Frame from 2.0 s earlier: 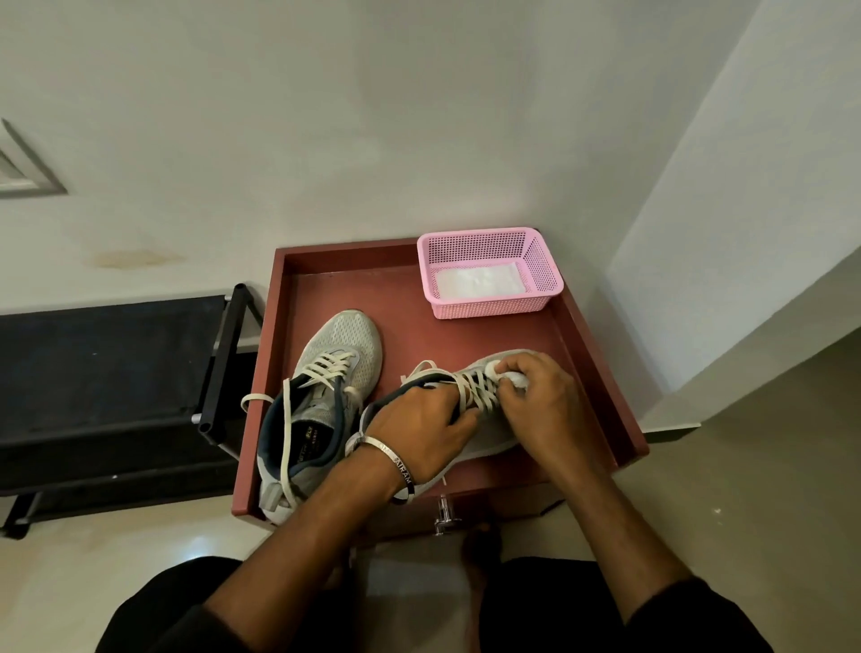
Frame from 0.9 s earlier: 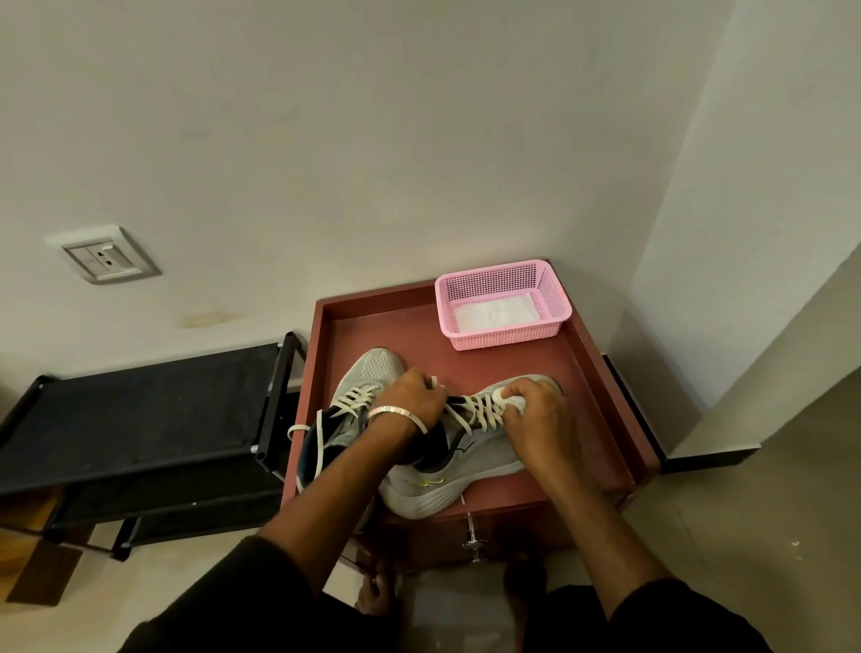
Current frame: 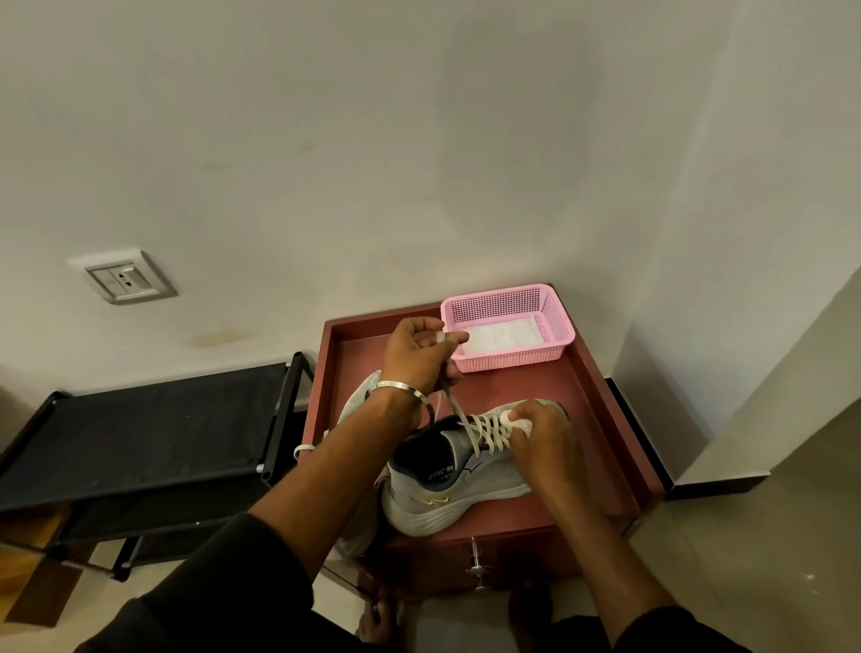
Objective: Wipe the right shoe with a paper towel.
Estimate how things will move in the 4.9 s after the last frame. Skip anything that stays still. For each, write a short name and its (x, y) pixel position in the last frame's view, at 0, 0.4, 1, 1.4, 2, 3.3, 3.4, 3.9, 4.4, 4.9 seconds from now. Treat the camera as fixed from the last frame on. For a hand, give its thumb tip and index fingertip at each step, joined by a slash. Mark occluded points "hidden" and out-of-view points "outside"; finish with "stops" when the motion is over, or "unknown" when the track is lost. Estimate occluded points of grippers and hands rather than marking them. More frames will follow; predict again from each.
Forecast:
grey sneaker: (471, 464) (471, 464) (471, 464) (471, 464) (475, 464) (473, 465) (473, 462) (469, 419) (462, 427) (460, 428)
wadded white paper towel: (515, 423) (515, 421) (516, 422) (516, 424) (515, 424) (514, 424) (514, 424) (540, 399) (530, 397) (484, 423)
left hand: (457, 335)/(443, 326) (510, 341)/(526, 379) (526, 594)/(513, 578) (480, 452)/(476, 458) (458, 405)/(469, 427) (453, 413)/(473, 421) (453, 408)/(479, 419) (485, 421)/(500, 438) (483, 427)/(503, 436) (494, 452)/(510, 455)
right hand: (518, 429)/(509, 420) (514, 424)/(508, 423) (520, 430)/(509, 420) (520, 428)/(510, 418) (520, 429)/(509, 419) (517, 427)/(508, 421) (517, 427)/(509, 420) (532, 399)/(532, 394) (525, 405)/(522, 389) (497, 428)/(486, 419)

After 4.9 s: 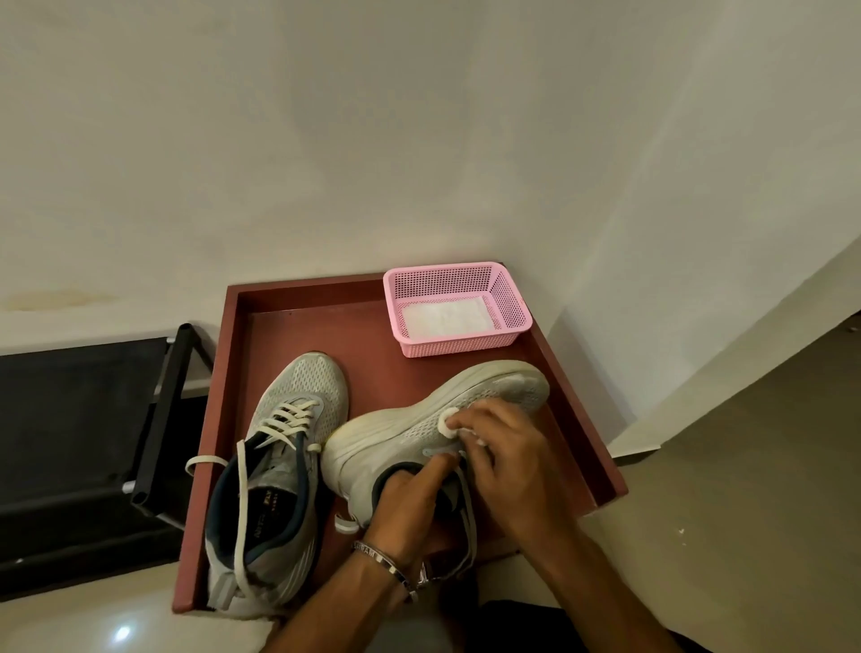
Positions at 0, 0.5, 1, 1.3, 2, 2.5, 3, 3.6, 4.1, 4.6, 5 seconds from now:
wadded white paper towel: (452, 424) (525, 375) (492, 393) (497, 395) (544, 376) (511, 383) (514, 386) (489, 383) (517, 372) (463, 402) (461, 404)
right hand: (467, 430)/(454, 420) (529, 384)/(523, 369) (511, 403)/(497, 391) (518, 398)/(505, 387) (538, 378)/(538, 365) (529, 380)/(527, 368) (520, 383)/(519, 373) (498, 389)/(491, 375) (520, 381)/(516, 368) (477, 424)/(465, 399) (484, 413)/(464, 397)

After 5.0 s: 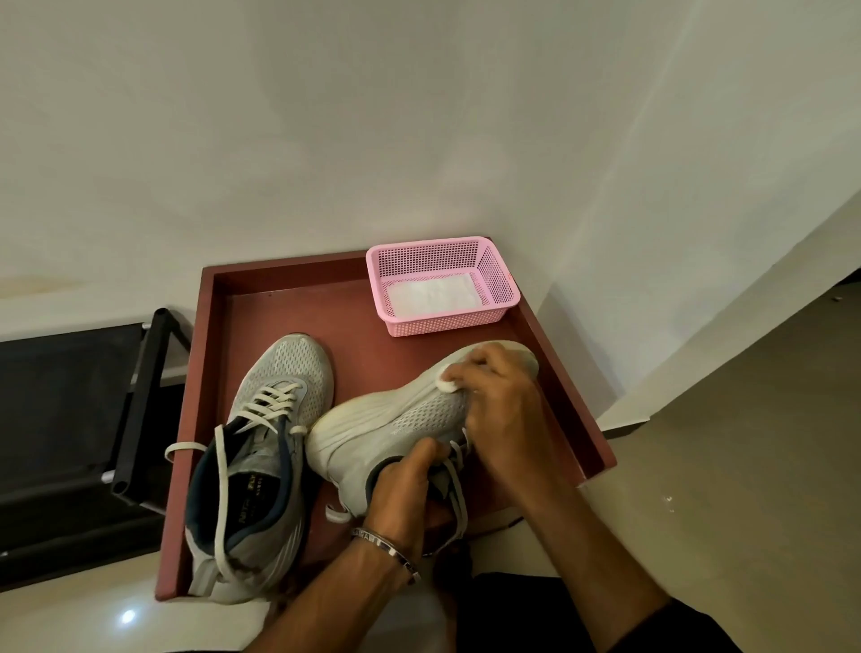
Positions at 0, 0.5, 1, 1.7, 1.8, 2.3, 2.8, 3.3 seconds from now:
wadded white paper towel: (447, 382) (500, 358) (440, 378) (420, 405) (464, 373) (447, 389) (437, 390) (428, 391)
left hand: (459, 446)/(468, 441) (451, 447)/(463, 455) (459, 430)/(475, 425) (453, 431)/(462, 438) (455, 438)/(464, 444) (456, 439)/(463, 436) (459, 439)/(465, 438) (432, 439)/(444, 431)
right hand: (471, 391)/(450, 376) (498, 378)/(482, 359) (464, 383)/(449, 364) (447, 403)/(430, 389) (480, 376)/(468, 362) (461, 398)/(446, 384) (480, 384)/(465, 367) (444, 398)/(425, 383)

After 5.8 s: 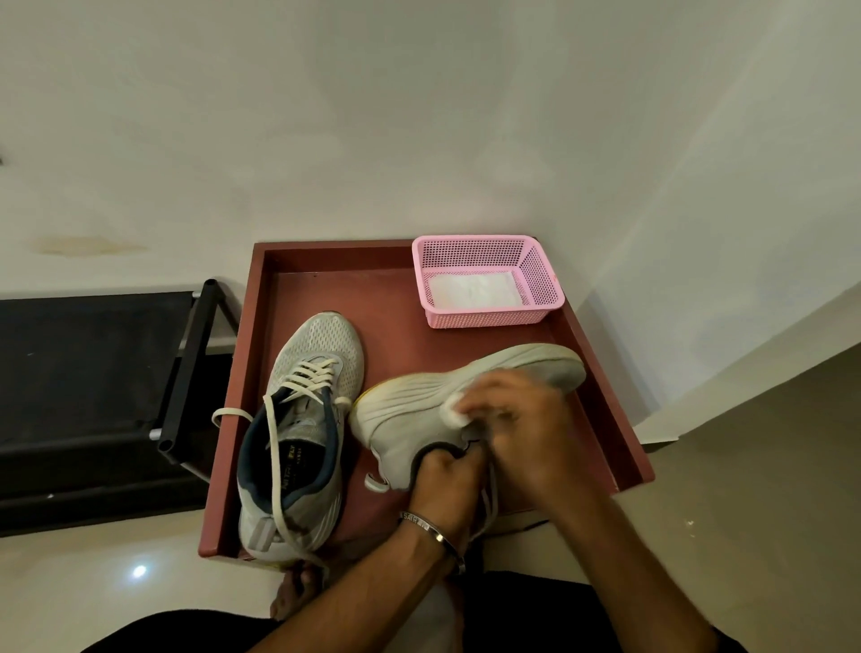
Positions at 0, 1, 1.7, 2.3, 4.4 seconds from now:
wadded white paper towel: (456, 411) (442, 404) (449, 400) (441, 408) (476, 387)
left hand: (496, 442)/(505, 459) (483, 441)/(500, 435) (488, 434)/(504, 427) (486, 434)/(500, 439) (497, 439)/(505, 461)
right hand: (482, 416)/(454, 411) (452, 413)/(440, 397) (475, 391)/(467, 379) (464, 399)/(455, 388) (496, 395)/(471, 389)

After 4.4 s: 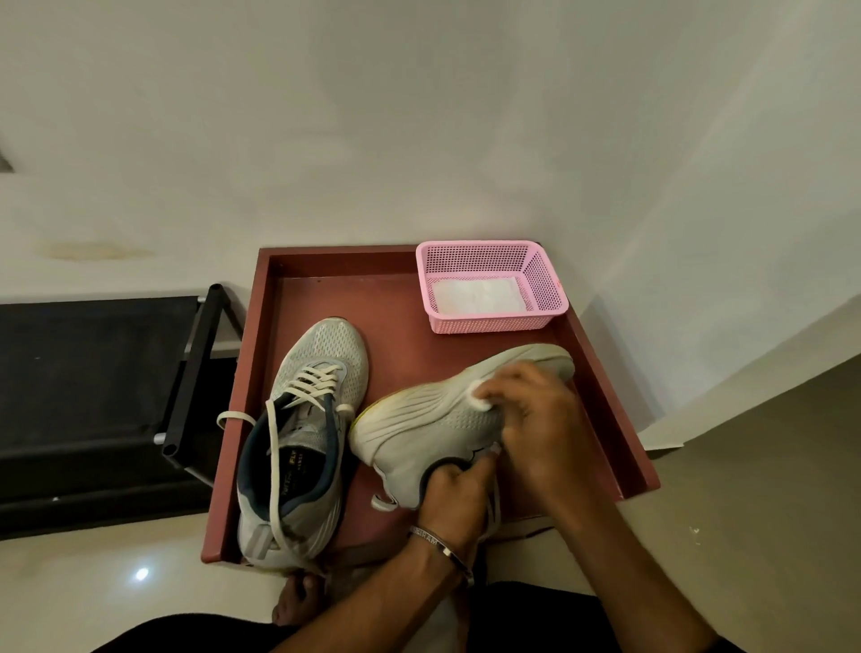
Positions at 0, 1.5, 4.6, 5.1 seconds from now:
wadded white paper towel: (480, 394) (527, 365) hidden hidden
right hand: (500, 402)/(475, 397) (525, 373)/(516, 352) unknown

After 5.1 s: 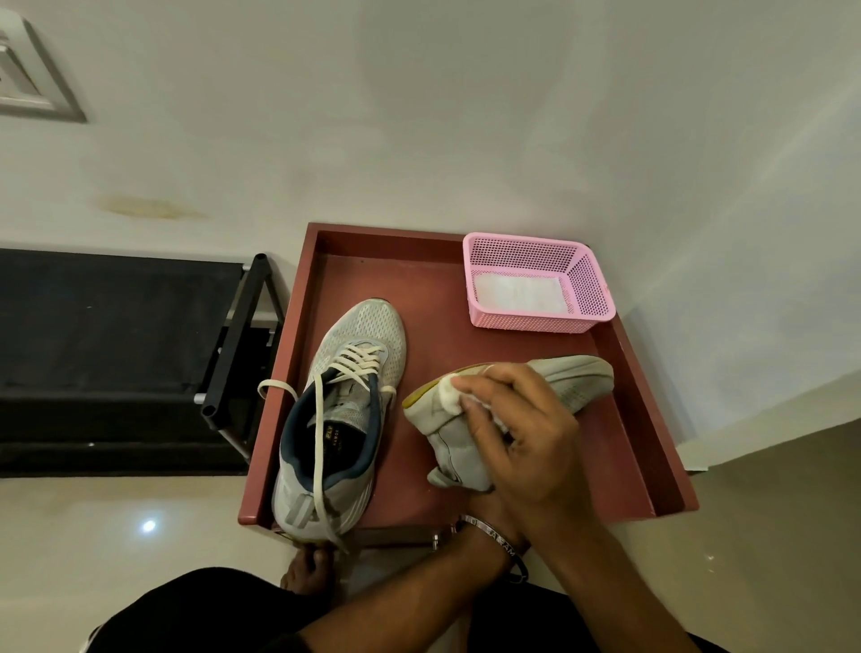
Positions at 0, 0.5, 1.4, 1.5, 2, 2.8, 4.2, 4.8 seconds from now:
grey sneaker: hidden (495, 421) (487, 403) (480, 398) (485, 396) (479, 388) (522, 390) (541, 401)
wadded white paper towel: hidden (561, 363) (559, 368) (509, 386) (558, 366) (539, 377) (585, 393) (581, 375)

